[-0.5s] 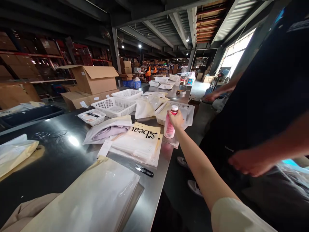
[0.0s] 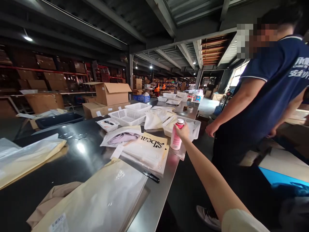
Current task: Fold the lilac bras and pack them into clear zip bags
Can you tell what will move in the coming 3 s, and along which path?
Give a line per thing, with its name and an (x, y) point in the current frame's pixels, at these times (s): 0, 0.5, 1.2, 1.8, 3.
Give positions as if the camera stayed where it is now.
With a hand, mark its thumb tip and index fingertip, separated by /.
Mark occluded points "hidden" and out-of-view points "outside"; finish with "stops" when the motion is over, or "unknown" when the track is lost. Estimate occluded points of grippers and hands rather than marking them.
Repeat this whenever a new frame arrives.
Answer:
clear zip bag with yellow edge: (99, 200) (92, 216) (95, 213) outside outside
right hand: (174, 125)/(182, 123) outside outside (130, 197)/(128, 186) outside

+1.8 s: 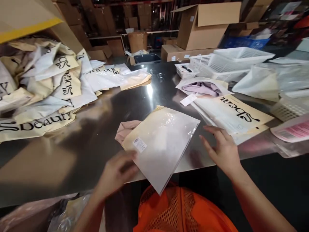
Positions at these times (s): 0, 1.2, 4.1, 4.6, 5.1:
clear zip bag with yellow edge: (162, 143) (149, 138) (150, 134) (150, 134) (152, 140)
black marker pen: (186, 68) (186, 68) (186, 68) (183, 77) (177, 96)
left hand: (133, 163)/(135, 157) (142, 143)/(134, 140) unknown
right hand: (203, 138)/(203, 130) (170, 155)/(162, 139) (185, 72)/(188, 70) unknown

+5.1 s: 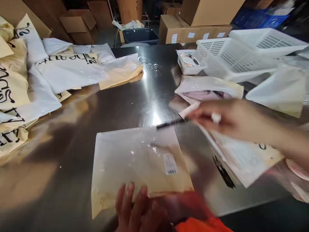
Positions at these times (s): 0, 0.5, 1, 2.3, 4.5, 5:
clear zip bag with yellow edge: (139, 166) (138, 179) (137, 162) (134, 162) hidden (131, 161)
black marker pen: (176, 122) outside (182, 139) (183, 146) (180, 140) (191, 138)
black marker cap: (162, 126) outside (172, 192) (173, 194) hidden hidden
left hand: (160, 205)/(159, 194) outside (176, 197)/(168, 183) (175, 196)/(170, 185) unknown
right hand: (199, 113)/(191, 110) outside (168, 148)/(172, 143) (170, 152)/(171, 150) (174, 150)/(179, 144) (183, 146)/(186, 141)

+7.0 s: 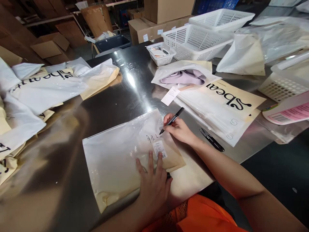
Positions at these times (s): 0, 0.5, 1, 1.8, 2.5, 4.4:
clear zip bag with yellow edge: (129, 157) (131, 157) (136, 156) (136, 156) (133, 156) (125, 157)
black marker pen: (172, 121) (168, 122) (162, 127) (157, 128) (160, 127) (192, 144)
black marker cap: (168, 175) (170, 175) (173, 179) (171, 175) (170, 175) (156, 176)
left hand: (172, 176)/(163, 170) (172, 176)/(164, 170) (171, 176)/(164, 172) (171, 177)/(165, 168) (172, 177)/(165, 168) (158, 174)/(158, 165)
right hand: (164, 128)/(165, 124) (158, 126)/(161, 124) (149, 132)/(153, 128) (147, 133)/(149, 131) (152, 132)/(152, 131) (188, 142)/(189, 138)

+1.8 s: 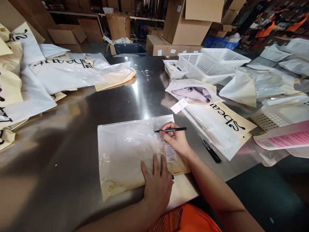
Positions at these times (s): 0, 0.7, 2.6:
black marker pen: (171, 130) (173, 130) (208, 146)
black marker cap: (172, 177) (172, 178) (164, 174)
left hand: (173, 179)/(168, 170) (173, 180)/(168, 170) (167, 171)/(166, 164)
right hand: (161, 132)/(162, 131) (165, 133)/(165, 132) (206, 143)/(203, 141)

